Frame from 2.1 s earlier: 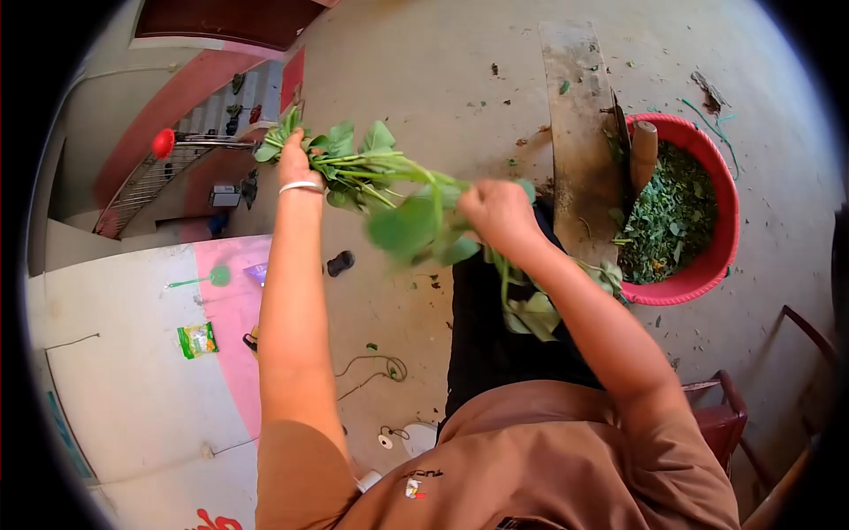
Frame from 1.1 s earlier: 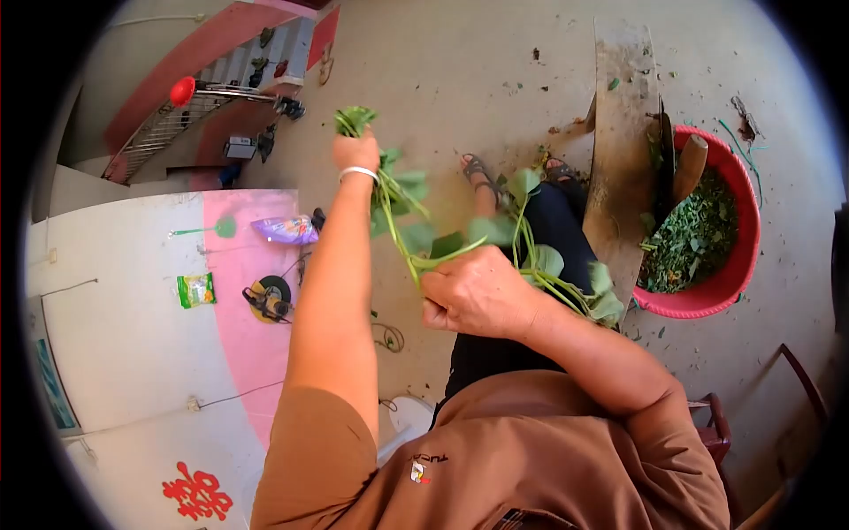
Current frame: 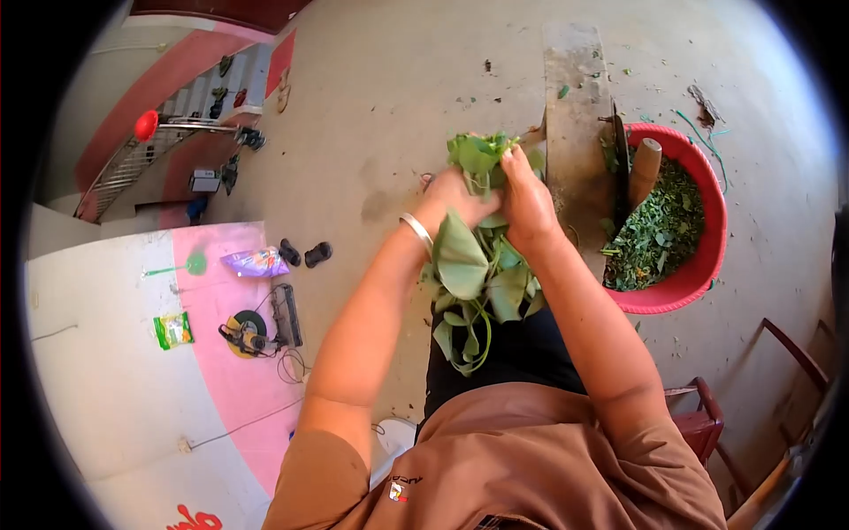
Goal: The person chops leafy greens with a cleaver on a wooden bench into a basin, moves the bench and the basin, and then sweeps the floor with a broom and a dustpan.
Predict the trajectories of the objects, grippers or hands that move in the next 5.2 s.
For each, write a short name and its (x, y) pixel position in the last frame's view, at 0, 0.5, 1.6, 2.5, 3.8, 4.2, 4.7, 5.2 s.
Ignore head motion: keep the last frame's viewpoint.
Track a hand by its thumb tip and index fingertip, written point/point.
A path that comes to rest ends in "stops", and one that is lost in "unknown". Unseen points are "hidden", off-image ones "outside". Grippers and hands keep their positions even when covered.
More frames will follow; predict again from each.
bunch of leafy green vines: (480, 238) (523, 170) (521, 187) (526, 186) (520, 194) (522, 198) (514, 179) (527, 168)
black cleaver with wooden handle: (627, 172) (627, 172) (620, 160) (644, 134) (619, 168) (629, 153) (619, 172) (621, 158)
left hand: (512, 191)/(505, 159) (579, 181)/(581, 176) (568, 201)/(579, 173) (580, 191)/(590, 174) (572, 210)/(579, 180) (578, 207)/(585, 178) (564, 169)/(567, 158) (582, 165)/(584, 147)
right hand: (506, 153)/(486, 141) (646, 188)/(674, 159) (628, 143)/(638, 143) (630, 46)/(636, 53) (615, 171)/(624, 168) (626, 86)/(634, 89) (616, 202)/(622, 199) (635, 100)/(644, 121)

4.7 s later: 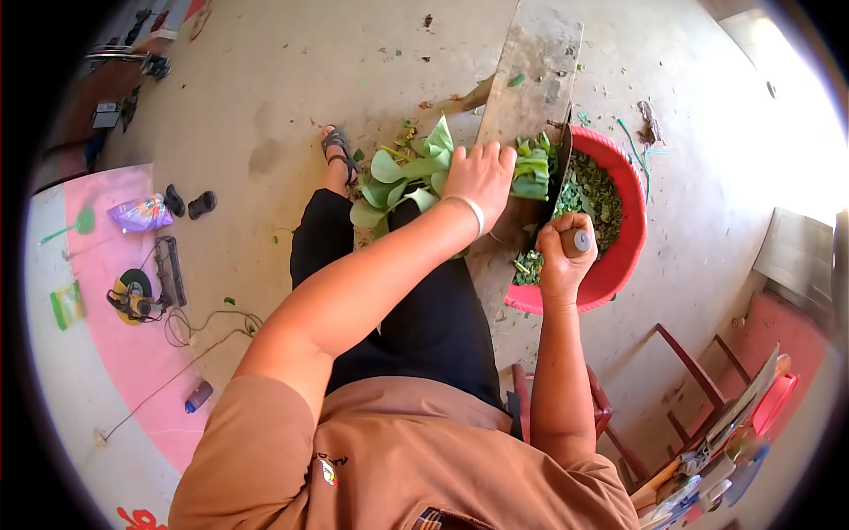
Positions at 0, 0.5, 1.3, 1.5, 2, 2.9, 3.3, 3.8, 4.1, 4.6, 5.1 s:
bunch of leafy green vines: (432, 172) (449, 157) (447, 177) (447, 173) (447, 175) (436, 180) (438, 181) (436, 187) (442, 185) (440, 173) (442, 176)
black cleaver with wooden handle: (558, 192) (570, 186) (590, 181) (586, 175) (593, 167) (576, 183) (590, 180) (580, 193) (557, 195) (554, 193) (534, 216)
left hand: (495, 174)/(502, 161) (515, 169)/(522, 149) (517, 204)/(525, 188) (524, 194)/(529, 177) (525, 202)/(530, 189) (501, 200)/(518, 174) (502, 207)/(518, 185) (508, 211)/(521, 189) (518, 212)/(524, 188) (513, 186)/(527, 156) (511, 185)/(525, 154)
right hand: (549, 230)/(557, 230) (623, 143)/(621, 169) (645, 104)/(644, 113) (636, 84)/(635, 96) (640, 73)/(636, 80) (632, 104)/(630, 115) (647, 90)/(648, 101) (641, 117)/(639, 128) (592, 174)/(591, 182) (574, 221)/(572, 227) (558, 205)/(565, 204)

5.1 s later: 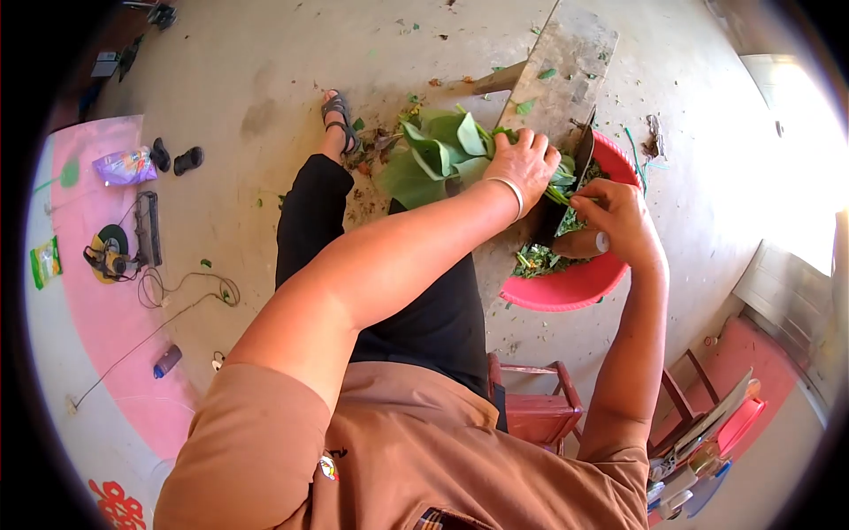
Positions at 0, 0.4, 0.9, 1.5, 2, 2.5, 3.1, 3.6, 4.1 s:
bunch of leafy green vines: (458, 156) (460, 152) (454, 147) (460, 144) (464, 148) (473, 146) (466, 140) (468, 143) (472, 137)
black cleaver with wooden handle: (564, 212) (564, 212) (564, 212) (564, 212) (564, 212) (606, 191) (575, 203) (585, 198) (602, 192)
left hand: (528, 176)/(546, 149) (528, 178)/(542, 162) (528, 181)/(537, 168) (526, 187)/(540, 158) (527, 186)/(541, 160) (522, 202)/(544, 173) (522, 193)/(541, 185) (526, 195)/(544, 189) (539, 198)/(553, 191)
right hand: (579, 205)/(584, 205) (590, 204)/(592, 207) (592, 213)/(598, 210) (559, 149)/(564, 144) (575, 167)/(575, 149) (681, 149)/(667, 156) (616, 197)/(616, 190) (650, 180)/(646, 168) (670, 132)/(665, 125)

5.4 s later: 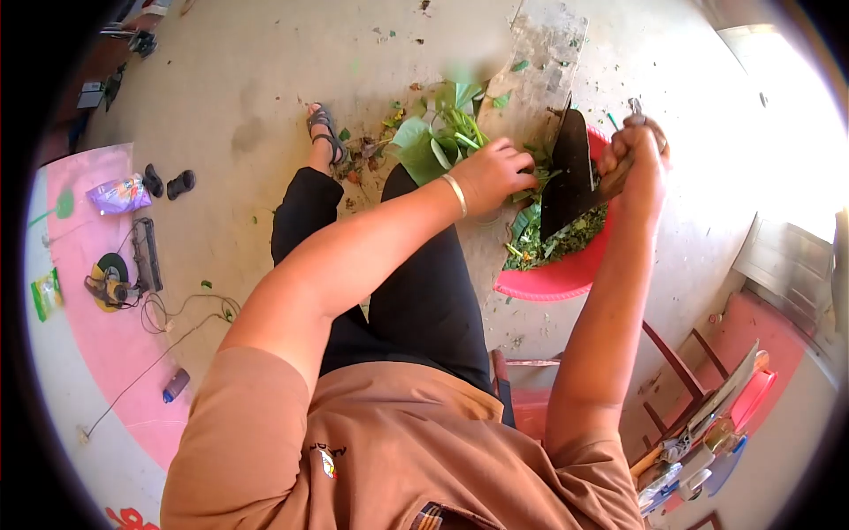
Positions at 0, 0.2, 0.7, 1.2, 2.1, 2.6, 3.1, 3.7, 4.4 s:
bunch of leafy green vines: (454, 136) (461, 128) (456, 136) (460, 130) (465, 135) (468, 134) (468, 135) (476, 142) (484, 141)
black cleaver with wooden handle: (572, 179) (559, 187) (559, 183) (575, 170) (560, 184) (560, 188) (561, 181) (559, 181) (556, 187)
left hand: (506, 189)/(533, 188) (503, 196)/(528, 190) (509, 195)/(526, 190) (519, 188)/(535, 182) (507, 197)/(522, 196) (511, 200)/(522, 200) (515, 203)/(520, 200) (503, 204)/(519, 201) (506, 191)/(517, 191)
right hand: (630, 129)/(626, 122) (599, 175)/(594, 176) (601, 169)/(597, 165) (634, 104)/(629, 100) (604, 169)/(597, 172) (601, 168)/(600, 166) (613, 150)/(613, 145) (615, 154)/(614, 151) (599, 179)/(594, 175)

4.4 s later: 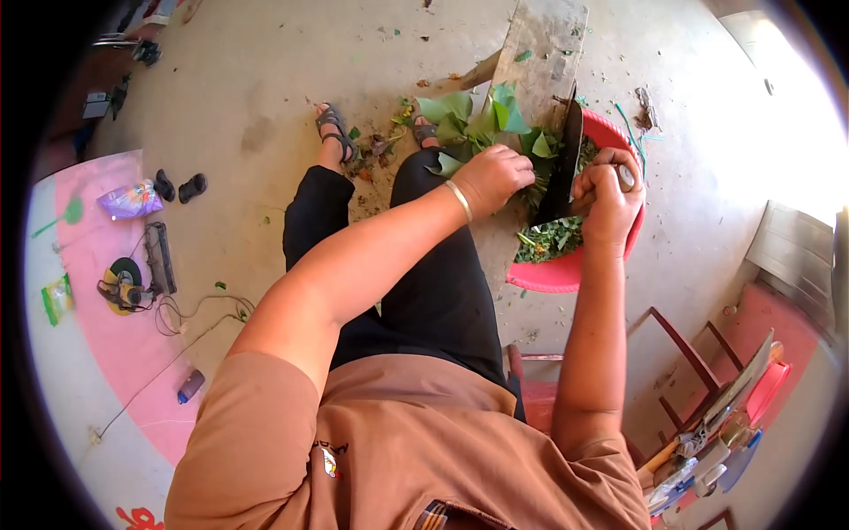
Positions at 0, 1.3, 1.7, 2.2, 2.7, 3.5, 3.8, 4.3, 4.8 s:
bunch of leafy green vines: (491, 130) (496, 134) (497, 129) (517, 147) (469, 136) (470, 142) (469, 138) (475, 146) (473, 149)
black cleaver with wooden handle: (564, 172) (580, 167) (562, 172) (563, 165) (597, 151) (593, 155) (569, 164) (581, 160) (599, 151)
left hand: (515, 179)/(525, 178) (523, 191)/(530, 190) (519, 190)/(529, 183) (535, 142)/(547, 133) (519, 180)/(540, 170) (528, 186)/(538, 181) (522, 177)/(531, 174) (523, 186)/(535, 175) (513, 194)/(530, 184)
right hand: (606, 162)/(600, 158) (633, 119)/(628, 123) (590, 173)/(591, 170) (579, 180)/(583, 177) (655, 76)/(654, 85) (652, 89)/(652, 96) (616, 148)/(616, 148) (633, 108)/(629, 113) (649, 67)/(652, 76)

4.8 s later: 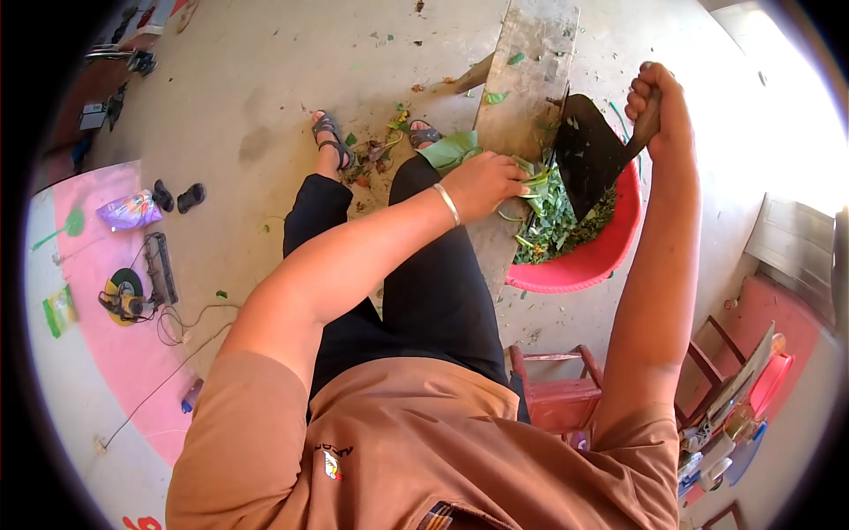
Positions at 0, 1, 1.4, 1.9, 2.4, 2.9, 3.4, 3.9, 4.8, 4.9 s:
bunch of leafy green vines: (468, 154) (477, 156) (476, 161) (500, 155) (538, 188) (542, 181) (539, 182) (535, 189) (543, 173) (544, 170)
black cleaver with wooden handle: (593, 152) (578, 166) (561, 175) (596, 158) (605, 178) (610, 181) (586, 192) (581, 181) (599, 179) (588, 176)
left hand: (509, 197)/(526, 187) (520, 196)/(530, 195) (514, 207)/(529, 193) (525, 192)/(538, 186) (519, 197)/(533, 194) (519, 198)/(530, 196) (511, 201)/(535, 192) (522, 190)/(536, 178) stops
right hand: (641, 66)/(644, 75) (630, 114)/(628, 122) (599, 160)/(602, 157) (632, 83)/(628, 89) (634, 110)/(629, 117) (641, 115)/(636, 125) (605, 150)/(599, 143) (592, 162)/(589, 156) (634, 113)/(625, 114) (607, 146)/(603, 146)

